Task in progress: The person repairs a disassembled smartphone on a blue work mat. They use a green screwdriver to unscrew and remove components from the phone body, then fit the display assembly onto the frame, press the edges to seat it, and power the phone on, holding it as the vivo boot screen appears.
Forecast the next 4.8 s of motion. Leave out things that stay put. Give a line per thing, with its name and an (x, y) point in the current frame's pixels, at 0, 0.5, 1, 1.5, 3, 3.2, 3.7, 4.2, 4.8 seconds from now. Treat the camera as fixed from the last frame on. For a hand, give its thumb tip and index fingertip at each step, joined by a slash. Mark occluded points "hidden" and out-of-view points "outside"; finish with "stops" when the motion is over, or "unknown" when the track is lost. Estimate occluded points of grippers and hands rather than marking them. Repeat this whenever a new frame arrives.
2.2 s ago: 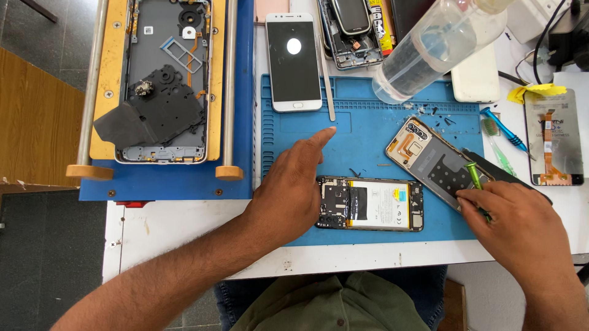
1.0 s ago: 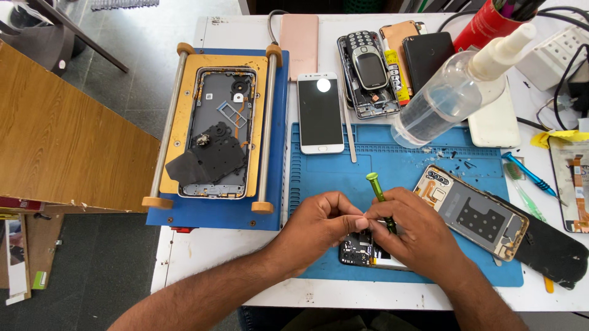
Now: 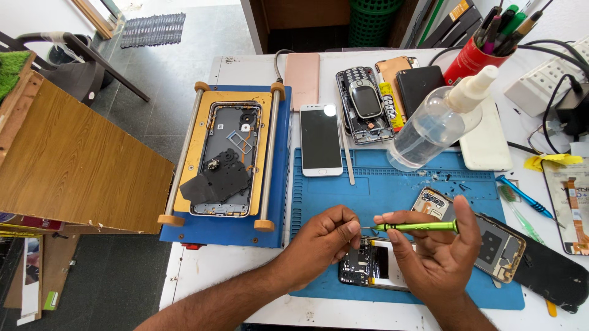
green screwdriver: (414, 226) (419, 237) (431, 240) (398, 243) (378, 239) (377, 236) (380, 240) (378, 240) (375, 243)
left hand: (355, 222)/(356, 234) (361, 227)/(362, 241) (373, 245)/(370, 250) (345, 260)/(365, 249) (367, 279)/(359, 249) stops
right hand: (394, 236)/(453, 197) (400, 246)/(447, 213) (407, 249)/(456, 213) (385, 253)/(412, 218) (370, 256)/(370, 213) (368, 251)/(371, 207) (370, 254)/(375, 217) (367, 254)/(373, 219) (368, 254)/(364, 218)

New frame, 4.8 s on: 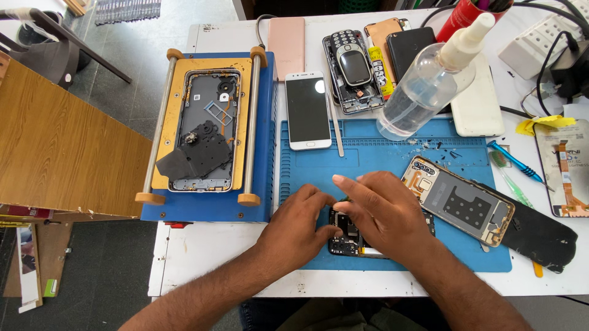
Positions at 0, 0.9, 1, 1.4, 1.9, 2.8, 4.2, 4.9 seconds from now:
green screwdriver: (347, 200) (349, 203) (349, 204) (350, 206) (352, 205) hidden (470, 204) (361, 185)
left hand: (339, 235)/(332, 206) (342, 238)/(334, 211) (343, 239)/(339, 204) (348, 256)/(335, 210) (344, 245)/(336, 210) (349, 247)/(338, 214) (342, 217)/(350, 203) (350, 211)/(352, 214)
right hand: (341, 211)/(335, 175) (347, 214)/(338, 181) (341, 218)/(338, 186) (343, 217)/(339, 183) (344, 217)/(339, 183) (342, 224)/(341, 190) (464, 230)/(467, 220) (359, 211)/(360, 204)

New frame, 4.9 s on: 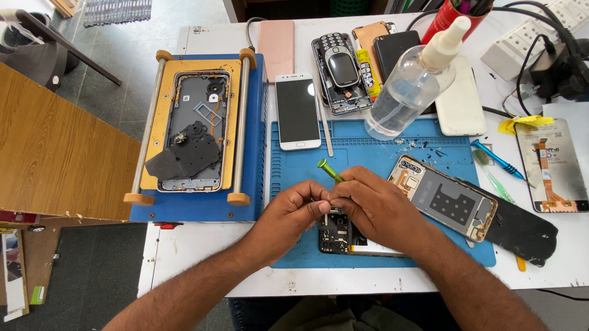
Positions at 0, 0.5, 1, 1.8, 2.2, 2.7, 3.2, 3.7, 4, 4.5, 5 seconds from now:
green screwdriver: (336, 177) (341, 179) (375, 177) (368, 185) (345, 191) (324, 204) (321, 203) (318, 202) (316, 201) (352, 192) (392, 182)
left hand: (326, 202)/(329, 205) (322, 198)/(318, 208) (316, 191)/(321, 206) (315, 190)/(320, 204) (319, 211)/(320, 211) (307, 213)/(313, 218) (304, 205)/(311, 193) (303, 202)/(309, 197) (306, 203)/(309, 200) (306, 202)/(307, 202) (308, 211)/(312, 204)
right hand: (334, 202)/(335, 196) (336, 208)/(331, 192) (362, 192)/(412, 145) (356, 198)/(393, 153) (337, 206)/(345, 169) (322, 219)/(320, 187) (312, 224)/(304, 189) (319, 216)/(311, 177) (315, 216)/(305, 174) (307, 218)/(295, 179) (379, 206)/(364, 179)

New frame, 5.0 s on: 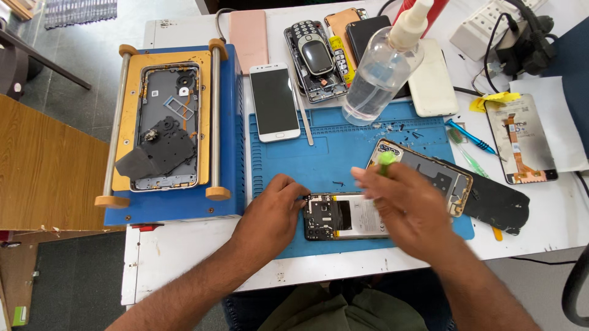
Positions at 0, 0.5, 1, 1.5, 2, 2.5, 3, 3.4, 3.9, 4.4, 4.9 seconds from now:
green screwdriver: (384, 169) (415, 175) (404, 165) (334, 186) (337, 187) (353, 185) (366, 189) (363, 191) (365, 188) (348, 195) (339, 202)
left hand: (302, 204)/(306, 197) (303, 205)/(307, 190) (308, 202)/(314, 189) (317, 201)/(317, 205) (315, 197)/(313, 203) (310, 186)/(313, 198) (310, 186)/(314, 199) (312, 188)/(312, 202) (319, 199)/(318, 206) (329, 223)/(328, 213) (303, 184)/(314, 177)
right hand: (373, 193)/(357, 168) (415, 201)/(409, 192) (410, 191)/(409, 183) (328, 210)/(327, 200) (324, 207)/(324, 196) (346, 200)/(370, 157) (352, 202)/(399, 157) (350, 203)/(388, 165) (351, 202)/(384, 161) (340, 211)/(341, 175) (347, 211)/(333, 184)

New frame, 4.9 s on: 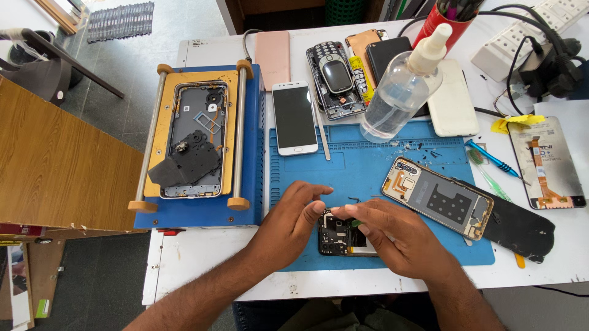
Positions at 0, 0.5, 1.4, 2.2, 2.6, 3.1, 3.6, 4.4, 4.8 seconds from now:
green screwdriver: (354, 223) hidden hidden (356, 225) (524, 188) (499, 186) (503, 208) (474, 206) (461, 227)
left hand: (319, 203)/(330, 196) (318, 206)/(327, 197) (316, 214)/(327, 205) (324, 230)/(326, 209) (327, 230)/(328, 209) (329, 231)/(328, 210) (329, 230)/(327, 210) (330, 228)/(330, 209) (328, 225)/(328, 208)
right hand: (361, 232)/(348, 206) (345, 234)/(340, 201) (346, 239)/(341, 204) (347, 233)/(361, 191) (496, 196)/(495, 182) (481, 198)/(481, 194) (486, 224)/(486, 217) (463, 237)/(473, 233) (455, 256)/(456, 245)

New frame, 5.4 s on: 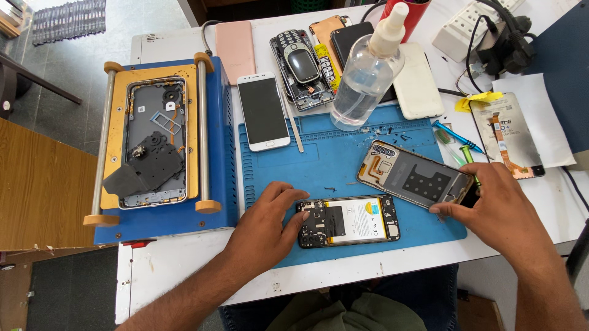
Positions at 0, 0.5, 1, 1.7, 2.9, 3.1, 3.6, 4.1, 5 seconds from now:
green screwdriver: (472, 167) (478, 181) (475, 171) (392, 129) (392, 123) (392, 122) (392, 130) (394, 133) (392, 134)
gold-edged phone back cover: (415, 177) (418, 187) (412, 177) (352, 158) (348, 160) (347, 160) (342, 163) stops
left hand: (305, 215)/(304, 199) (305, 216)/(304, 198) (306, 210)/(307, 191) (303, 172)/(306, 154) (301, 169)/(299, 144) (301, 170)/(299, 143) (301, 177)/(300, 155) (305, 181)/(299, 171) (307, 184)/(304, 181)
right hand: (434, 208)/(468, 176) (463, 202)/(470, 198) (458, 188)/(465, 182) (388, 148)/(390, 147) (388, 142)/(383, 133) (387, 144)/(384, 132) (384, 151)/(381, 137) (384, 156)/(383, 141) (381, 159)/(380, 141)

